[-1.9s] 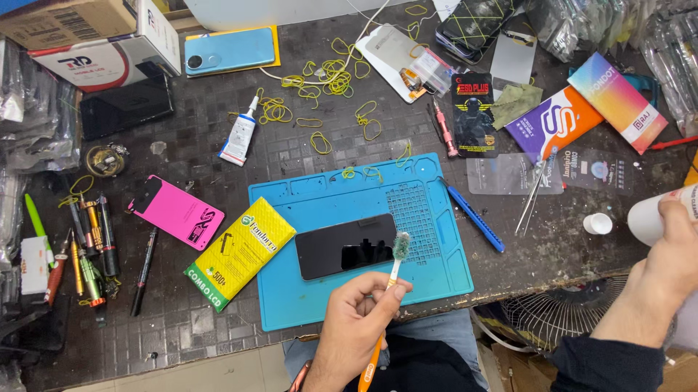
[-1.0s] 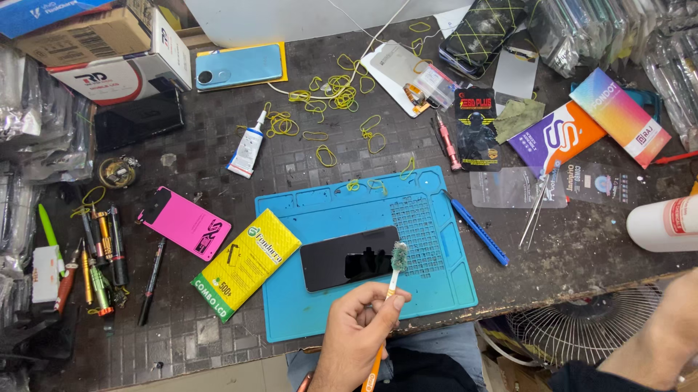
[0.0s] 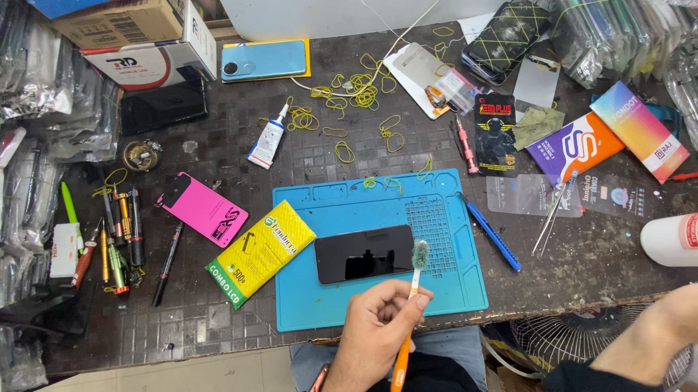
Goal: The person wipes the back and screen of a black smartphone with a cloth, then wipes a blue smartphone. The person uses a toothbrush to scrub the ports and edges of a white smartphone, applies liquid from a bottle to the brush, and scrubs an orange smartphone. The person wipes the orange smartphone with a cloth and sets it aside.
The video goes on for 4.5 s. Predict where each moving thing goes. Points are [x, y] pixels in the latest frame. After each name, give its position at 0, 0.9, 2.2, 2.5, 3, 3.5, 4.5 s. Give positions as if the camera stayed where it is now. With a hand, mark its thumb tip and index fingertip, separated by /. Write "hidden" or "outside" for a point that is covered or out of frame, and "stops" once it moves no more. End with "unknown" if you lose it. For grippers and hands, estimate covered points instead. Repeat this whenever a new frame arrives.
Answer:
white and orange toothbrush: [411, 305] [472, 281] [436, 299] [426, 302] [420, 302] [416, 306] [433, 315]
orange smartphone with black screen: [364, 254] [367, 251] [362, 269] [361, 276] stops
left hand: [424, 299]/[428, 302] [409, 282]/[395, 219] [356, 298]/[389, 239] [356, 302]/[391, 243] [357, 298]/[391, 243] [357, 300]/[389, 246] [371, 290]/[393, 248]
right hand: [659, 257]/[694, 254] [468, 308]/[468, 278] [441, 319]/[439, 287] [433, 321]/[425, 291] [432, 326]/[419, 293] [433, 328]/[418, 295] [451, 344]/[435, 308]

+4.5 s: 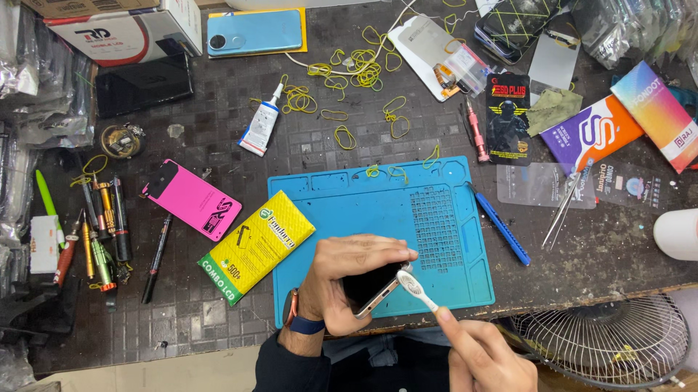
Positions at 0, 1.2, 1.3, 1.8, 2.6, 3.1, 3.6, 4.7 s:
white and orange toothbrush: [442, 315] [437, 320] [448, 307] [462, 318] [430, 317] [425, 310] [437, 308] [430, 317]
right hand: [458, 344]/[445, 309] [453, 347]/[443, 307] [464, 344]/[453, 302] [474, 338]/[475, 305] [453, 344]/[436, 309] [445, 340]/[432, 306] [453, 337]/[441, 301] [448, 344]/[435, 304]

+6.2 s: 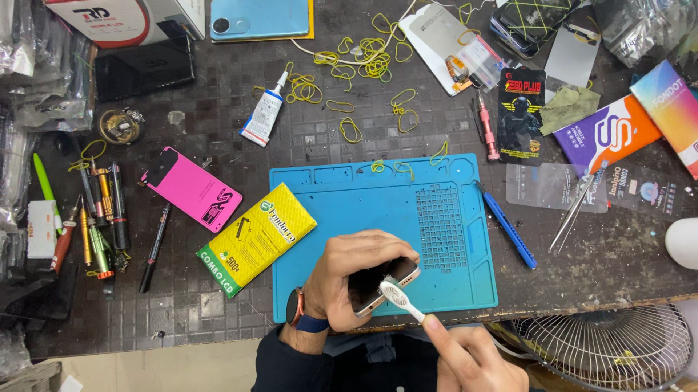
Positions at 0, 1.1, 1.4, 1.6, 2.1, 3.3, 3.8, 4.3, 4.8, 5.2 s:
white and orange toothbrush: [428, 322] [421, 340] [442, 312] [444, 310] [469, 245] [450, 244] [447, 240] [440, 240] [437, 237] [434, 235]
orange smartphone with black screen: [381, 283] [383, 281] [380, 285] [380, 284] [387, 316] hidden hidden hidden [425, 324] [426, 315]
left hand: [390, 300]/[409, 253] [401, 290]/[412, 253] [393, 293]/[414, 253] [399, 288]/[413, 252] [407, 321]/[426, 283] [419, 386]/[437, 380] [415, 372]/[440, 367] [415, 360]/[442, 357] outside/[438, 383] outside/[460, 384]
right hand: [441, 352]/[432, 318] [433, 351]/[417, 326] [456, 340]/[448, 306] [461, 339]/[450, 303] [462, 268]/[478, 232] [447, 265]/[453, 229] [447, 266]/[452, 229] [441, 265]/[445, 231] [439, 266]/[443, 226] [442, 265]/[439, 226]

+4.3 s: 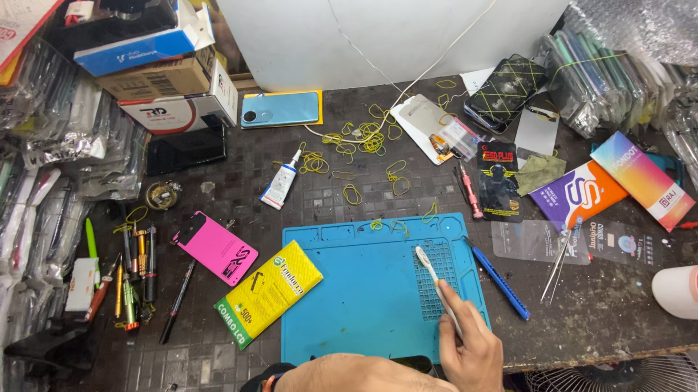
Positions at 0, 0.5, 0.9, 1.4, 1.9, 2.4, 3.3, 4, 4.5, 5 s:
orange smartphone with black screen: hidden [408, 340] [410, 332] [411, 322] [405, 330] [402, 320] [402, 388] [398, 360] [385, 316] [398, 311]
metal tweezers: [557, 267] [557, 267] [557, 267] [557, 267] [557, 267] [557, 267] [557, 267] [557, 267] [557, 267] [562, 248]
left hand: outside outside outside/[439, 390] outside outside/[438, 391] outside outside/[441, 371] [409, 370]/[435, 331] [387, 329]/[417, 282] [389, 329]/[422, 279]
right hand: [444, 317]/[444, 282] [442, 318]/[441, 278] [444, 317]/[437, 278] [440, 318]/[438, 280] [441, 323]/[434, 281] [442, 319]/[438, 280] [441, 320]/[442, 280] [436, 323]/[446, 282] [452, 320]/[456, 284] [550, 270]/[577, 256]

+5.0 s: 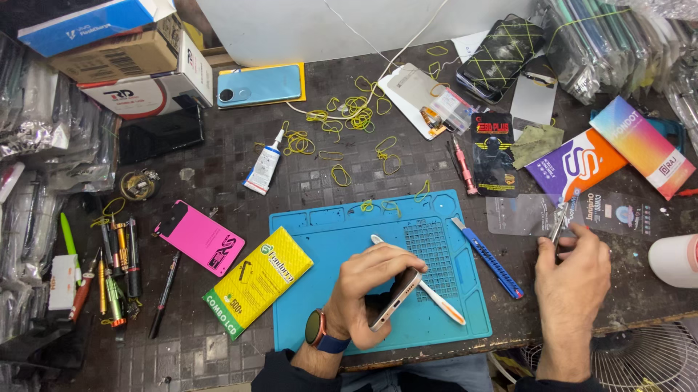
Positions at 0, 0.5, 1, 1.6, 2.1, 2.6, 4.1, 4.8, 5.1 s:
orange smartphone with black screen: [390, 297] [404, 299] [407, 299] [405, 301] [405, 301] [408, 305] [404, 300] [401, 299] [381, 292]
metal tweezers: [560, 221] [602, 303] [484, 353] [480, 360] [465, 361] [429, 347] [479, 338] [519, 275] [520, 239]
left hand: [382, 316]/[416, 263] [397, 317]/[429, 268] [410, 309]/[431, 268] [408, 310]/[429, 269] [414, 311]/[431, 269] [410, 318]/[430, 273] [407, 308]/[426, 268] [394, 315]/[423, 267] [374, 314]/[408, 259]
right hand: [546, 244]/[575, 229] [588, 308]/[593, 303] [466, 342]/[468, 338] [459, 345]/[462, 345] [446, 345]/[450, 345] [420, 364]/[433, 361] [475, 332]/[481, 319] [507, 290]/[515, 264] [514, 246]/[538, 225]

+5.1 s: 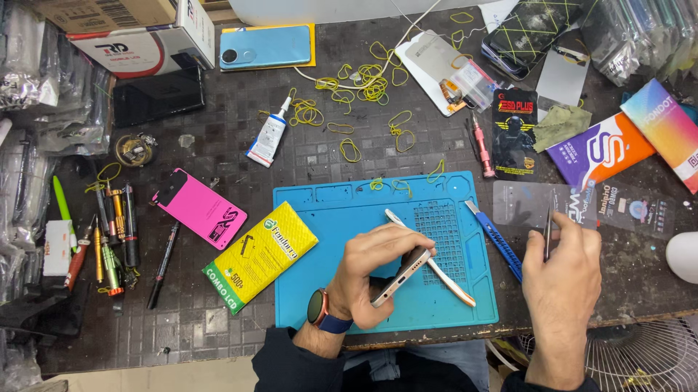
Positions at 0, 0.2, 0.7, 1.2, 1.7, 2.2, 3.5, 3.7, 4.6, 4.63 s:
white and orange toothbrush: [432, 264] [432, 264] [464, 243] [439, 312] [444, 299] [459, 217] [441, 296] [452, 284] [414, 300] [409, 312]
orange smartphone with black screen: [395, 275] [394, 270] [399, 273] [404, 273] [387, 254] [390, 262] [394, 273] [393, 270] [390, 265] [390, 264]
left hand: [386, 297]/[426, 243] [384, 292]/[425, 238] [391, 293]/[429, 241] [403, 294]/[433, 244] [368, 250]/[418, 224] [352, 200]/[421, 220] [373, 205]/[428, 227] [370, 202]/[426, 228] [367, 200]/[419, 220] [367, 200]/[419, 220]
right hand: [533, 234]/[562, 213] [475, 253]/[502, 221] [454, 250]/[462, 219] [429, 319]/[417, 295] [428, 299]/[424, 262] [463, 235]/[436, 202] [455, 316]/[432, 292] [465, 304]/[446, 279] [425, 329]/[407, 300] [417, 339]/[397, 314]

